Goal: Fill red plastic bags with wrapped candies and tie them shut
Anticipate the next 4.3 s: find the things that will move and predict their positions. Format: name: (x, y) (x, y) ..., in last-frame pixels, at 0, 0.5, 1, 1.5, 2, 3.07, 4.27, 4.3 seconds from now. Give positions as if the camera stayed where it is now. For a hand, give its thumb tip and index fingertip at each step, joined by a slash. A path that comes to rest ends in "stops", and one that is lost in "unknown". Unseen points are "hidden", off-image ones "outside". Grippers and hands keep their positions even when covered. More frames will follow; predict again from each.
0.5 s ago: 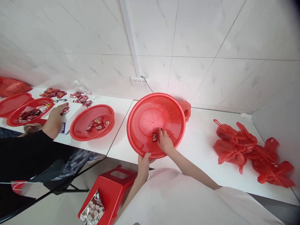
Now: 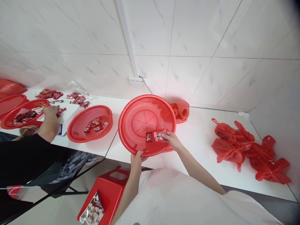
red plastic colander basket: (147, 125) (121, 128) (153, 125) (129, 124) (132, 128) (145, 131) (88, 127) (88, 127)
red plastic colander basket: (90, 124) (90, 124) (90, 124) (90, 124) (90, 124) (86, 123) (125, 114) (126, 114)
dark red wrapped candy: (149, 137) (130, 138) (153, 135) (163, 136) hidden hidden hidden hidden
left hand: (143, 151)/(140, 146) (126, 152)/(123, 150) (150, 154)/(146, 148) (132, 151)/(129, 149) (131, 153)/(130, 151) (95, 134)/(96, 131) (117, 140)/(118, 136) (118, 139)/(119, 136)
right hand: (162, 134)/(160, 134) (164, 138)/(165, 132) (152, 139)/(154, 135) (161, 136)/(160, 136) (163, 139)/(162, 134) (162, 140)/(162, 140) unknown

